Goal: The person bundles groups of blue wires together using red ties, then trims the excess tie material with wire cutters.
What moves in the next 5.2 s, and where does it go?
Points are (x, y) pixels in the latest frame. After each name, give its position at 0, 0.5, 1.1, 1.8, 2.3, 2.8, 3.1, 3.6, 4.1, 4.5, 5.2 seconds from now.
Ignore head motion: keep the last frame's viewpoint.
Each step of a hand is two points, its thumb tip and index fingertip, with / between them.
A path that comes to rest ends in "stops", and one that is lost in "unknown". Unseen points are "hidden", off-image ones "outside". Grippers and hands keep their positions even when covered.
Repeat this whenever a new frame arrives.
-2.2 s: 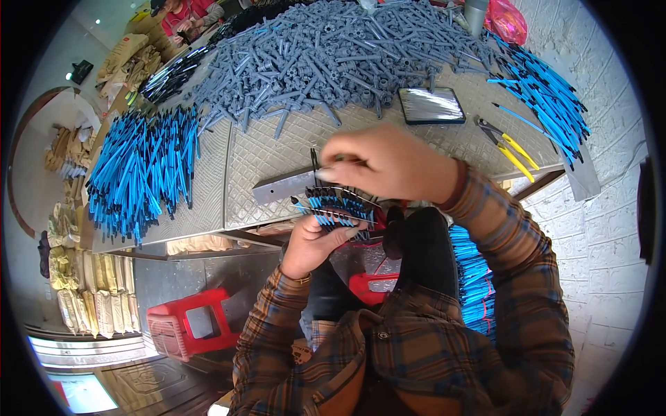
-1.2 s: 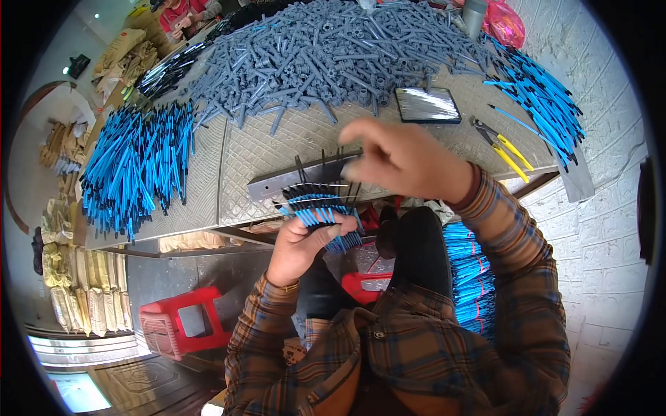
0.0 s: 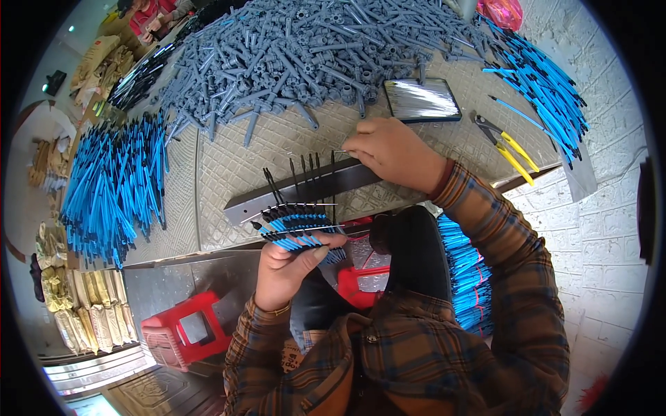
bundle of blue ribs with black tips: (302, 224) (299, 224) (291, 225) (285, 226) (286, 233) (292, 234) (331, 297) (333, 332) (340, 309) (324, 290) (309, 284)
thin silver wire: (342, 152) (326, 154) (307, 158) (284, 163) (282, 167) hidden hidden hidden hidden hidden hidden
left hand: (323, 251)/(330, 240) (324, 251)/(332, 238) (318, 252)/(322, 239) (311, 254)/(316, 241) (301, 258)/(310, 249) (298, 260)/(307, 253) (323, 335)/(333, 326) (329, 364)/(332, 350) (349, 320)/(346, 309) (326, 289)/(328, 270) (265, 267)/(265, 262)
right hand: (357, 154)/(353, 150) (343, 155)/(336, 151) (320, 161)/(313, 155) (293, 164)/(284, 159) (290, 170)/(290, 167) (335, 201)/(309, 188) (358, 257)/(349, 249) (369, 328)/(350, 316) (346, 343)/(328, 319) (317, 305)/(318, 294) (304, 291)/(305, 286)

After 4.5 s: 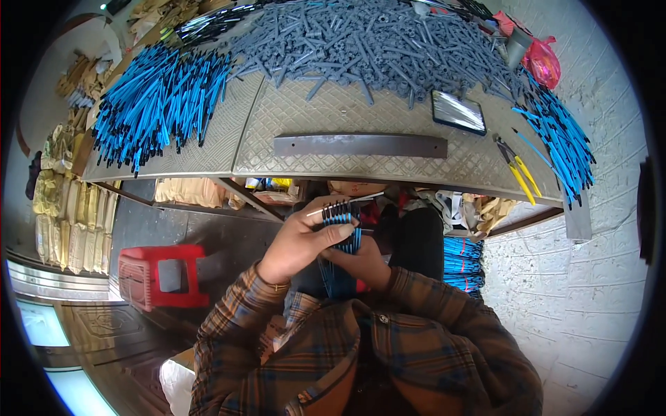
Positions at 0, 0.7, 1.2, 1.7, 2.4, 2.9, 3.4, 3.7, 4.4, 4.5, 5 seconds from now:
bundle of blue ribs with black tips: (339, 237) (324, 230) (334, 236) (337, 234) (331, 245) (326, 236) (323, 235) (322, 236) (324, 236) (324, 237) (320, 244)
gray plastic notched tube: hidden hidden hidden (315, 51) (289, 96) (290, 192) (288, 195) (287, 196) (290, 191) (291, 192) (289, 205)
left hand: (347, 229)/(352, 214) (295, 197)/(295, 193) (283, 139)/(286, 135) (326, 56)/(310, 58) (273, 93)/(278, 90) (284, 177)/(287, 178) (292, 180)/(287, 183) (293, 182)/(287, 188) (292, 208)/(292, 184) (293, 210)/(293, 185) (288, 221)/(292, 197)
right hand: (325, 254)/(327, 247) (315, 239)/(315, 238) (322, 242)/(321, 238) (327, 241)/(322, 236) (318, 247)/(315, 249) (313, 242)/(312, 237) (312, 245)/(313, 240) (311, 246)/(311, 241) (312, 244)/(311, 241) (314, 242)/(311, 240) (312, 244)/(303, 253)

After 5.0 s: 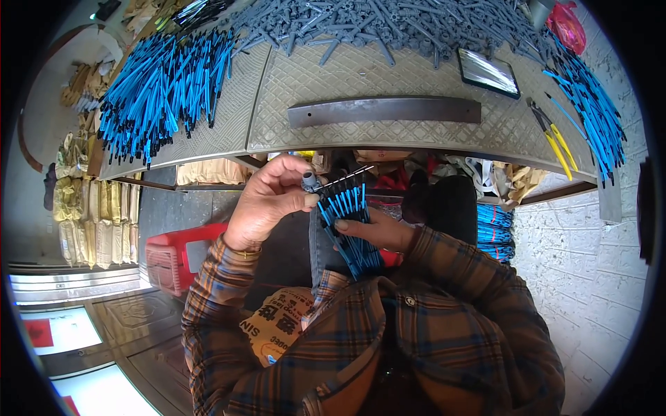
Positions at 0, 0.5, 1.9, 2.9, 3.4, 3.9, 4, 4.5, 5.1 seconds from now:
bundle of blue ribs with black tips: (347, 222) (348, 220) (346, 223) (349, 228) (349, 226) (363, 226) (365, 226) (367, 221) (381, 218)
gray plastic notched tube: (310, 182) (312, 176) (315, 180) (317, 192) (316, 182) (328, 178) (331, 181) (336, 169) (349, 164)
left hand: (310, 199)/(313, 172) (317, 196)/(311, 168) (321, 202)/(319, 168) (321, 212)/(323, 187) (327, 207)/(323, 175) (331, 198)/(340, 165) (333, 203)/(344, 169) (353, 190)/(352, 167) (360, 187)/(369, 164)
right hand: (338, 221)/(330, 229) (336, 214)/(329, 226) (342, 223)/(346, 210) (343, 230)/(337, 222) (341, 223)/(344, 220) (367, 217)/(346, 222) (368, 216)/(347, 222) (368, 220)/(367, 206) (377, 204)/(364, 204)

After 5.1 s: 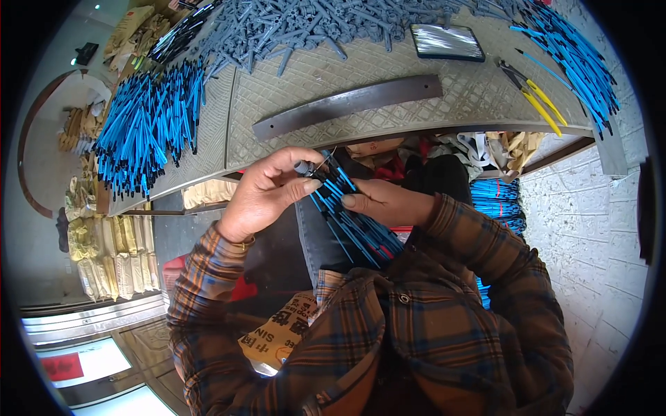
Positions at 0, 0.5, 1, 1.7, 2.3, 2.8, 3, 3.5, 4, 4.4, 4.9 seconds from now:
bundle of blue ribs with black tips: (350, 214) (343, 218) (347, 218) (346, 222) (346, 229) (329, 239) (325, 251) (319, 222) (342, 221) (341, 223) (346, 216)
gray plastic notched tube: (304, 168) (293, 170) (300, 171) (293, 174) (291, 183) (261, 215) (254, 233) (310, 213) (336, 215) (334, 217) (336, 208)
left hand: (318, 188)/(324, 164) (306, 181)/(309, 155) (315, 177)/(323, 162) (305, 175)/(318, 169) (315, 182)/(315, 178) (292, 205)/(280, 203) (279, 223)/(271, 224) (333, 205)/(316, 201) (361, 214)/(345, 208) (358, 220)/(346, 211) (366, 209)/(350, 203)
right hand: (344, 201)/(339, 202) (335, 210)/(348, 204) (339, 208)/(350, 211) (338, 203)/(335, 190) (336, 206)/(340, 200) (357, 198)/(357, 181) (363, 205)/(355, 213) (361, 206)/(357, 188) (356, 202)/(357, 195) (354, 204)/(353, 197) (362, 207)/(362, 199)

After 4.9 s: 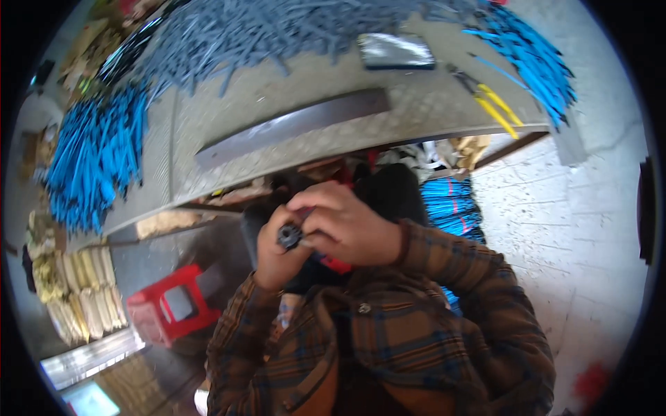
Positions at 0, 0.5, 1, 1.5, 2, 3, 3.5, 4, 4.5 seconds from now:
bundle of blue ribs with black tips: (299, 243) (326, 243) (311, 242) (314, 244) (319, 243) (303, 254) (299, 244) (308, 246) (303, 244)
gray plastic notched tube: (288, 236) (299, 224) (303, 236) (309, 238) (312, 237) (296, 251) (293, 238) (303, 242) (295, 238)
yellow-handled wire cutters: (482, 96) (483, 93) (357, 193) (354, 201) (371, 210) (358, 256) (359, 239) (364, 255) (359, 249)
left hand: (318, 233)/(302, 230) (327, 222)/(316, 219) (330, 239)/(319, 231) (334, 244)/(327, 234) (336, 246)/(329, 234) (330, 279)/(321, 243) (329, 267)/(320, 227) (333, 266)/(327, 229) (328, 265)/(321, 226)
right hand: (314, 234)/(314, 227) (491, 107)/(499, 100) (394, 181)/(384, 169) (388, 188)/(376, 181) (407, 210)/(395, 200) (393, 284)/(368, 270) (390, 251)/(365, 207) (393, 268)/(369, 270) (388, 265)/(370, 261)

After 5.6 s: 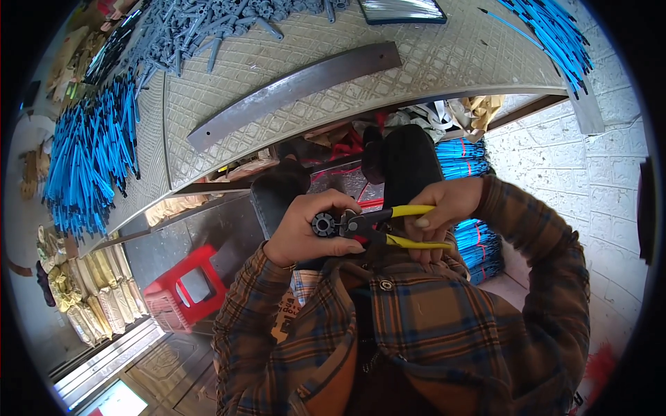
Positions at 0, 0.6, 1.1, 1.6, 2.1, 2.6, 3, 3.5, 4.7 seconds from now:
bundle of blue ribs with black tips: (328, 228) (324, 228) (319, 225) (326, 225) (307, 225) (314, 233) (303, 231) (308, 231) (313, 226)
gray plastic notched tube: (323, 225) (317, 224) (311, 221) (284, 201) (256, 221) (270, 221) (292, 227) (295, 230) (278, 215)
yellow-handled wire cutters: (389, 225) (384, 213) (382, 211) (352, 192) (320, 191) (314, 180) (303, 211) (369, 222) (362, 200)
left hand: (356, 254)/(354, 212) (353, 242)/(352, 212) (350, 234)/(348, 211) (328, 202)/(311, 161) (294, 229)/(272, 167) (318, 230)/(307, 210) (330, 229)/(317, 200) (327, 231)/(318, 215) (320, 224)/(309, 209)
right hand: (415, 223)/(412, 242) (408, 224)/(404, 225) (398, 228)/(405, 213) (383, 210)/(391, 185) (326, 217)/(322, 196) (329, 215)/(317, 192) (325, 239)/(319, 216) (395, 243)/(390, 233) (371, 216)/(370, 204)

